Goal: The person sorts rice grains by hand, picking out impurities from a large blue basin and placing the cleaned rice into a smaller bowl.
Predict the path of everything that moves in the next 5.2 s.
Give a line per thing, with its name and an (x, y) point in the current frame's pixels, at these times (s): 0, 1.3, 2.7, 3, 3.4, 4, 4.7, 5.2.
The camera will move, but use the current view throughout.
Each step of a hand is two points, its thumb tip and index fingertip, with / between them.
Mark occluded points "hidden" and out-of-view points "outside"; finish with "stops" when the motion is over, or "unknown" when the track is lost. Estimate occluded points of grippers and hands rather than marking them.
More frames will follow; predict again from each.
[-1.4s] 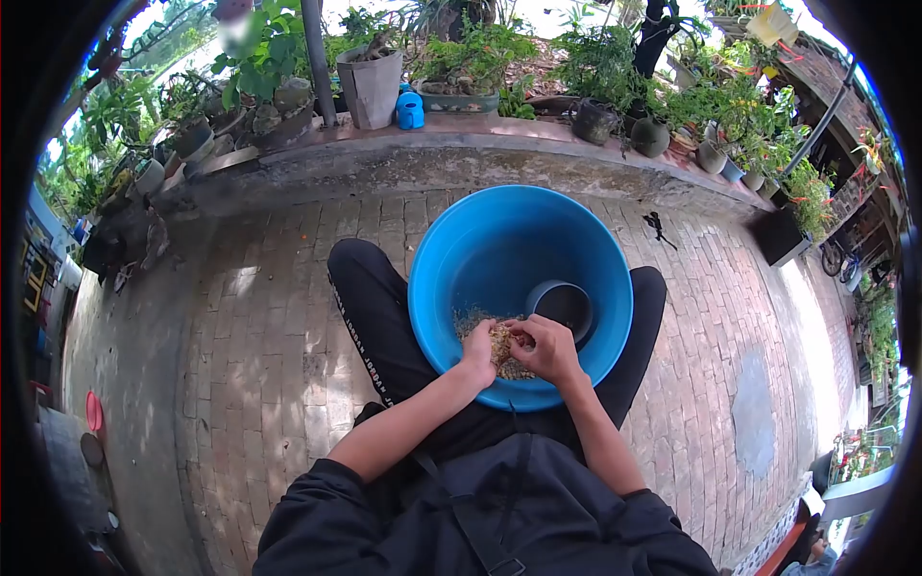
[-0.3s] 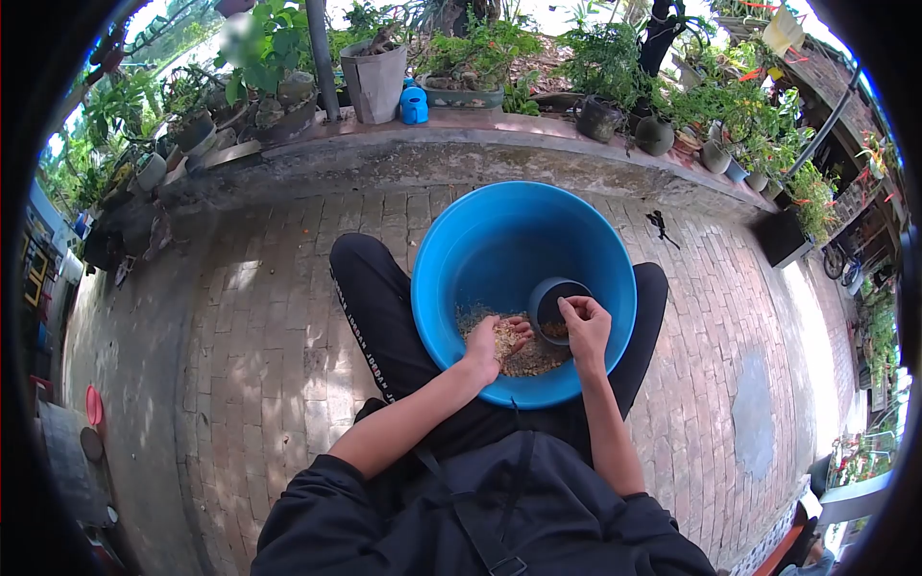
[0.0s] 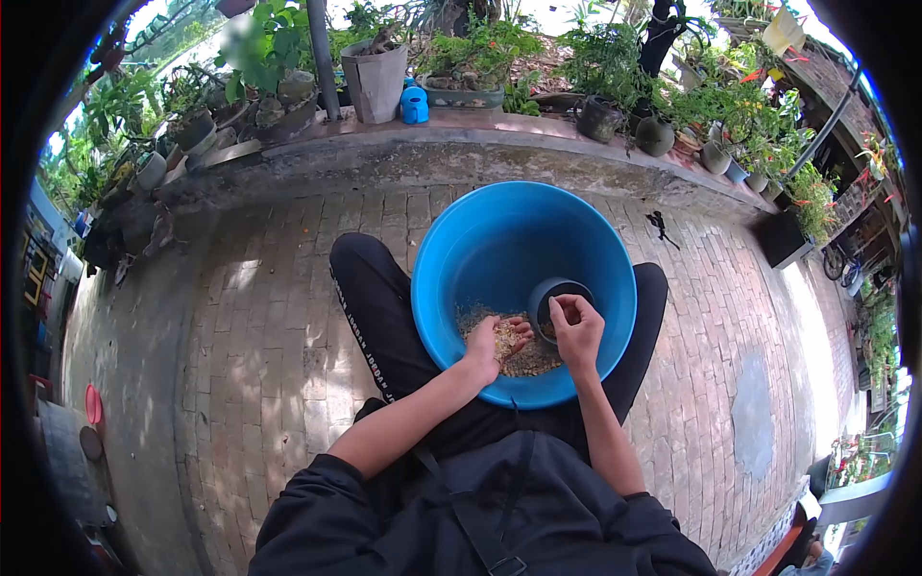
right hand: (555, 300)/(556, 302) (513, 339)/(516, 332) (553, 306)/(564, 318) (545, 312)/(555, 320) (520, 333)/(527, 336) (538, 316)/(546, 321) (530, 323)/(538, 322) (528, 325)/(537, 326)

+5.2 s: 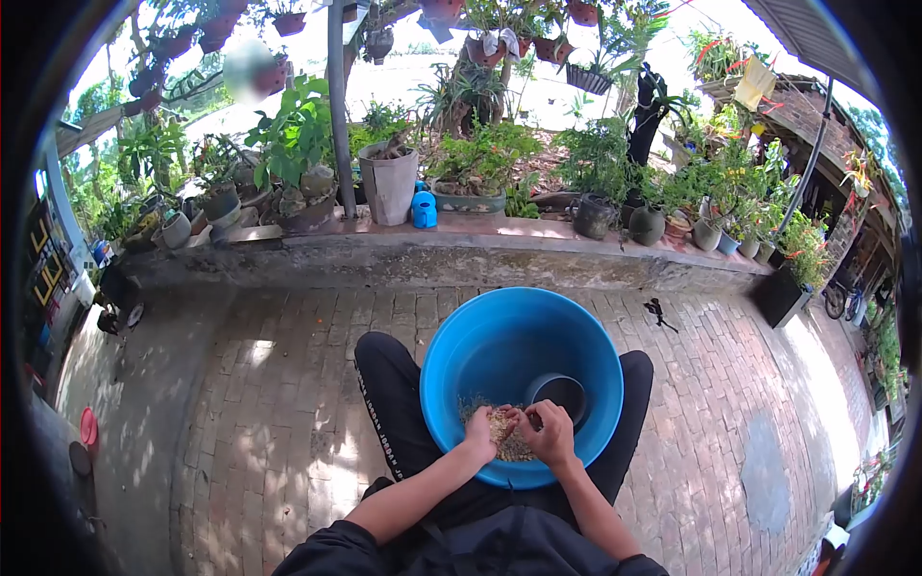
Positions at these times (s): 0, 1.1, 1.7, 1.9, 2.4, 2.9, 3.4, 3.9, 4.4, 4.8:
right hand: (522, 416)/(530, 417) (520, 415)/(526, 411) (515, 426)/(516, 419) (511, 429)/(517, 424) (510, 430)/(515, 426) (515, 426)/(517, 417) (510, 432)/(513, 424) (511, 433)/(512, 423) (551, 401)/(561, 394) (522, 419)/(519, 407)

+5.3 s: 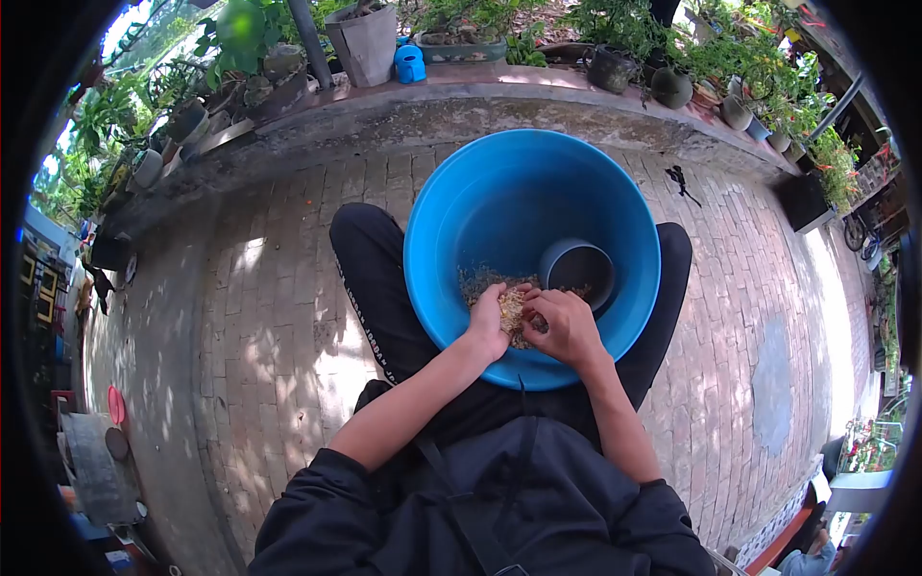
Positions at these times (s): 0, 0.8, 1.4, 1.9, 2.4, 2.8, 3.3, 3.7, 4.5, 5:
right hand: (530, 323)/(531, 313) (533, 316)/(535, 308) (531, 328)/(530, 313) (531, 326)/(528, 312) (533, 328)/(531, 317) (547, 308)/(545, 300) (587, 276)/(589, 276) (592, 268)/(595, 274) (519, 321)/(522, 308) (509, 323)/(515, 315)

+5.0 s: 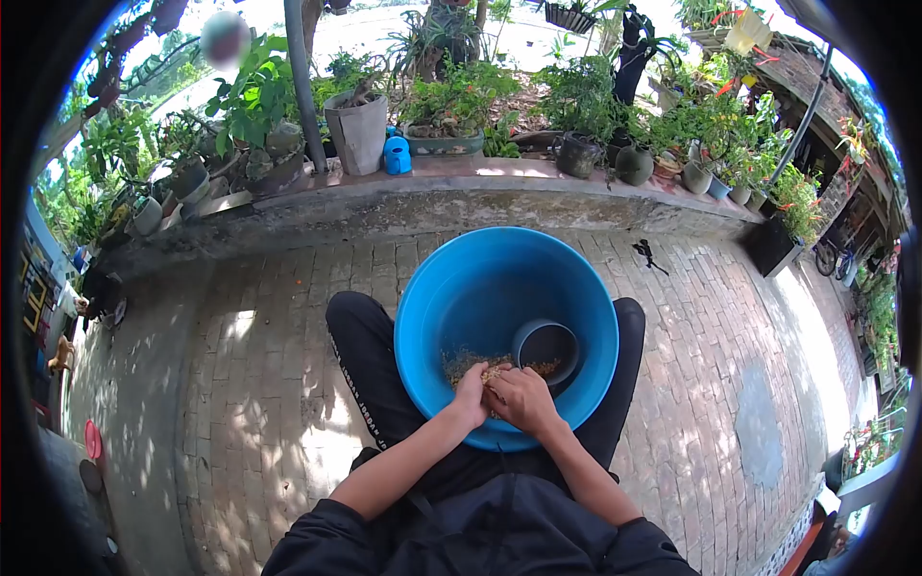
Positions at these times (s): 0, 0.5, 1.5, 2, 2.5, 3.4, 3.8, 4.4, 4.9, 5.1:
right hand: (487, 396)/(493, 389) (494, 395)/(500, 383) (502, 384)/(506, 381) (510, 389)/(515, 384) (499, 391)/(502, 385) (502, 374)/(504, 365) (500, 379)/(504, 377) (506, 382)/(509, 378) (516, 375)/(521, 376) (519, 371)/(522, 373)

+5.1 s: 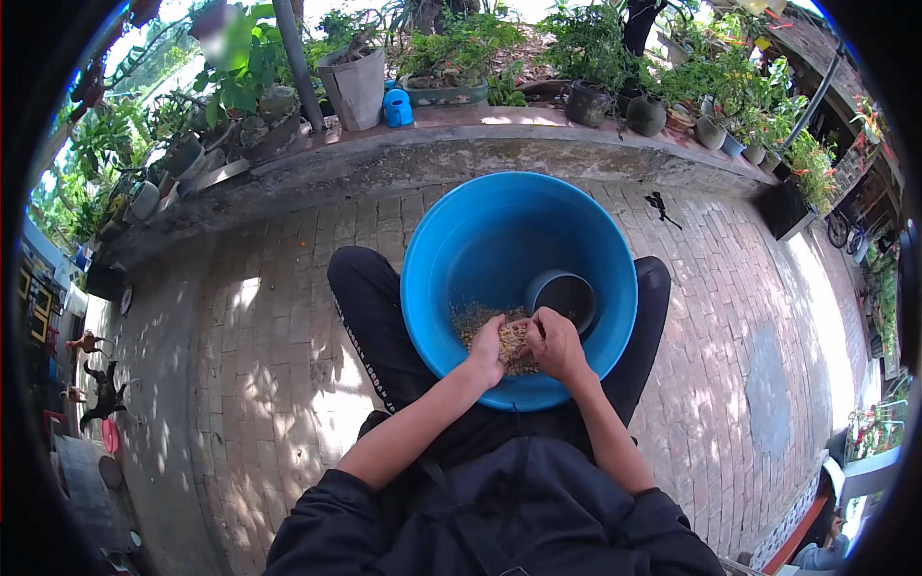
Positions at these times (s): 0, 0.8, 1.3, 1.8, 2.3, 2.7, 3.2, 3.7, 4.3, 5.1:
handful of unhusked rice grains: (511, 340) (509, 340) (507, 341) (507, 341) (507, 343) (511, 339) (505, 339) (495, 327) (492, 320) hidden
left hand: (501, 317)/(525, 318) (500, 314)/(517, 317) (500, 316)/(516, 319) (500, 315)/(515, 319) (500, 315)/(520, 320) (499, 315)/(522, 317) (493, 319)/(518, 314) (483, 306)/(506, 298) (479, 294)/(503, 289) unknown
right hand: (533, 325)/(536, 327) (522, 324)/(525, 321) (518, 337)/(513, 328) (515, 338)/(511, 328) (515, 337)/(510, 327) (533, 320)/(529, 313) (570, 297)/(576, 281) (515, 333)/(515, 319) (520, 332)/(523, 314) (502, 347)/(505, 336)

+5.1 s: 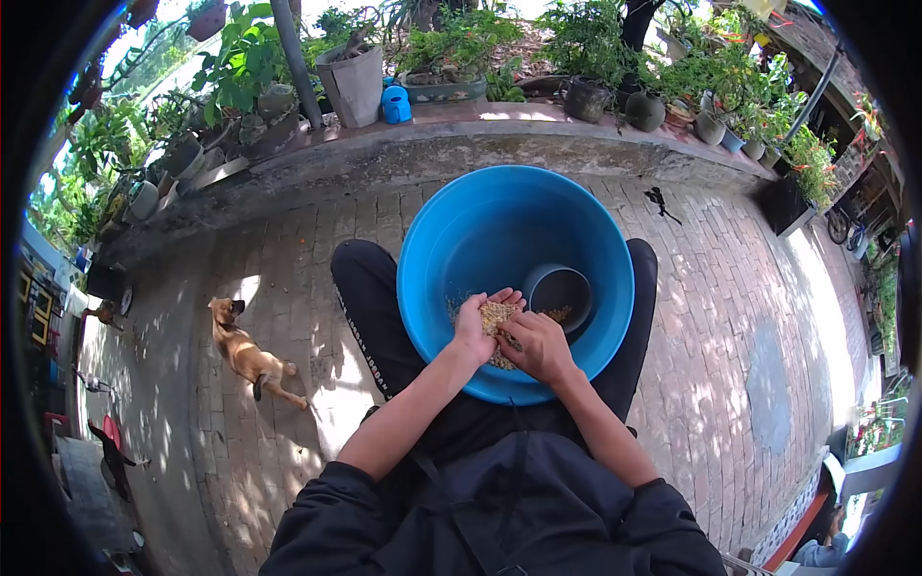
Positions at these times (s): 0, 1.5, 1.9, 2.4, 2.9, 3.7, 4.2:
right hand: (501, 340)/(504, 329) (528, 313)/(531, 306) (504, 333)/(506, 318) (505, 333)/(505, 320) (512, 333)/(513, 322) (554, 301)/(557, 298) (508, 332)/(508, 320)

